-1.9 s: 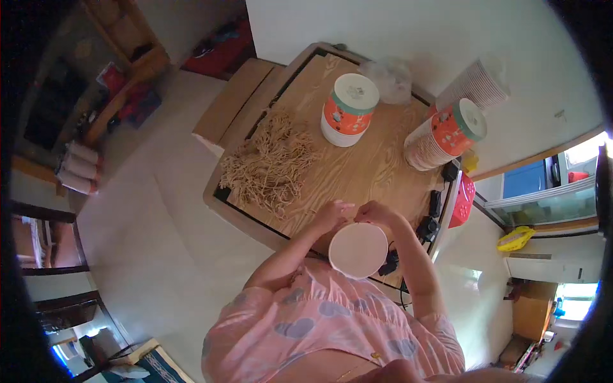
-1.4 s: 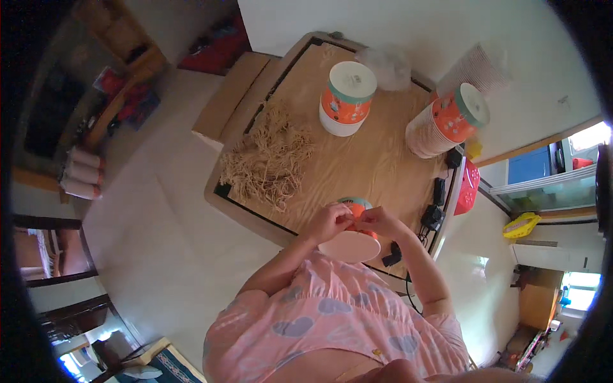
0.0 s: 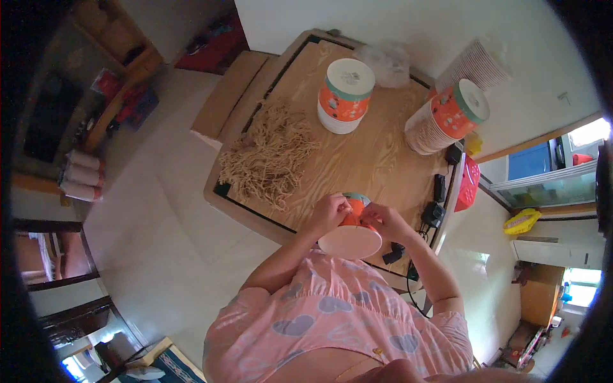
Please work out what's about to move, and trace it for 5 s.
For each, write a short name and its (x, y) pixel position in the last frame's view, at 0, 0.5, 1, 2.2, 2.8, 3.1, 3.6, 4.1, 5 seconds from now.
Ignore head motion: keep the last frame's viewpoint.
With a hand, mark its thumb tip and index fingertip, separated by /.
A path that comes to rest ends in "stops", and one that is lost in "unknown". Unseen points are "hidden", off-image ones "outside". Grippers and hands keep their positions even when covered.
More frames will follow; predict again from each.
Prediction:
orange and white paper bucket: (351, 231) (350, 229) (350, 229) (363, 199) (363, 203) stops
piece of tan twine: (356, 216) (355, 216) (355, 217) (345, 203) (350, 219) (351, 230) (339, 206) stops
left hand: (351, 210)/(345, 209) (350, 206)/(346, 206) (350, 206)/(346, 206) (329, 204)/(329, 203) (348, 234)/(349, 231) (344, 250)/(343, 247) (338, 209)/(339, 199) (334, 203)/(329, 210) (332, 207)/(331, 208)
right hand: (367, 219)/(364, 217) (363, 232)/(360, 221) (364, 230)/(362, 222) (384, 215)/(388, 217) (353, 197)/(345, 203) (351, 194)/(341, 198) (343, 211)/(338, 210) stops

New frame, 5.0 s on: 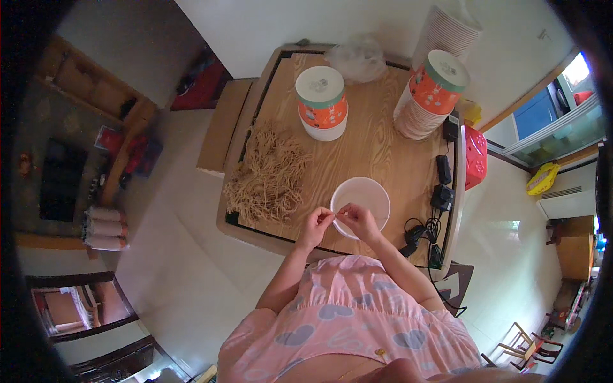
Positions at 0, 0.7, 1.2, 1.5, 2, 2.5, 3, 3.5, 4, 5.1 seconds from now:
orange and white paper bucket: (361, 206) (360, 207) (361, 207) (361, 207) (366, 210) (370, 221) (369, 237) stops
piece of tan twine: (335, 215) (335, 197) (336, 198) (336, 198) (336, 205) (344, 203) (351, 211) (357, 207) (359, 204) (351, 211)
left hand: (332, 215)/(332, 216) (326, 200)/(327, 194) (327, 202)/(329, 194) (329, 202)/(330, 194) (332, 206)/(333, 205) (340, 209)/(344, 209) (350, 205)/(352, 205) (355, 208)/(355, 205) (358, 207)/(355, 210) (349, 215)/(342, 214)
right hand: (340, 216)/(340, 214) (340, 201)/(344, 201) (339, 202)/(342, 200) (338, 201)/(341, 200) (337, 213)/(341, 201) (347, 200)/(349, 196) (353, 209)/(357, 208) (356, 204)/(357, 205) (358, 192)/(364, 200) (357, 206)/(358, 205)

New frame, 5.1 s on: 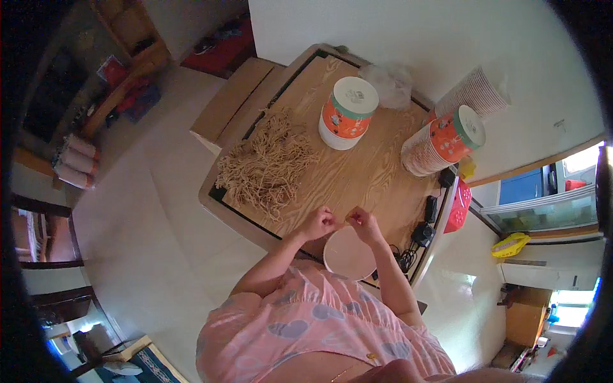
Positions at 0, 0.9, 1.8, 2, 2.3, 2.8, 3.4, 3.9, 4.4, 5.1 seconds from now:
left hand: (339, 225)/(332, 222) (347, 221)/(346, 220) (345, 219)/(342, 220) (346, 218)/(344, 220) (347, 219)/(345, 219) (342, 218)/(339, 218) (339, 225)/(341, 221) (342, 222)/(343, 221) (338, 217)/(341, 219) (335, 214)/(336, 216)

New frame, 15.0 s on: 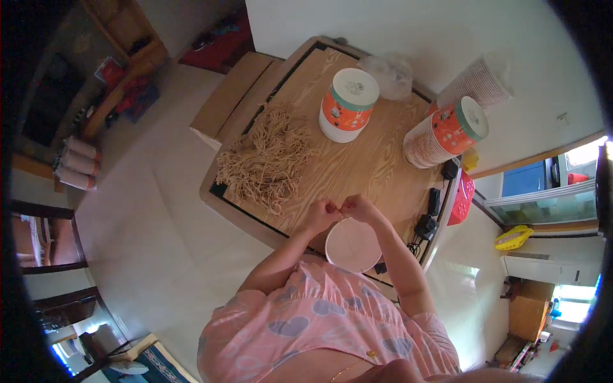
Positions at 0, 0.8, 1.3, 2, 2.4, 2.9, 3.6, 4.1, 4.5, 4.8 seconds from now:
left hand: (340, 213)/(333, 210) (337, 217)/(337, 215) (327, 200)/(329, 201) (345, 197)/(346, 187) (343, 202)/(347, 196) (345, 200)/(350, 193) (343, 199)/(345, 194) (343, 197)/(346, 191) (343, 200)/(345, 190) (340, 195)/(343, 193)
right hand: (340, 212)/(343, 211) (346, 212)/(347, 212) (349, 209)/(353, 210) (358, 206)/(351, 192) (362, 212)/(353, 200) (361, 215)/(355, 198) (360, 217)/(353, 199) (358, 218)/(351, 197) (359, 214)/(349, 193) (355, 217)/(345, 197)

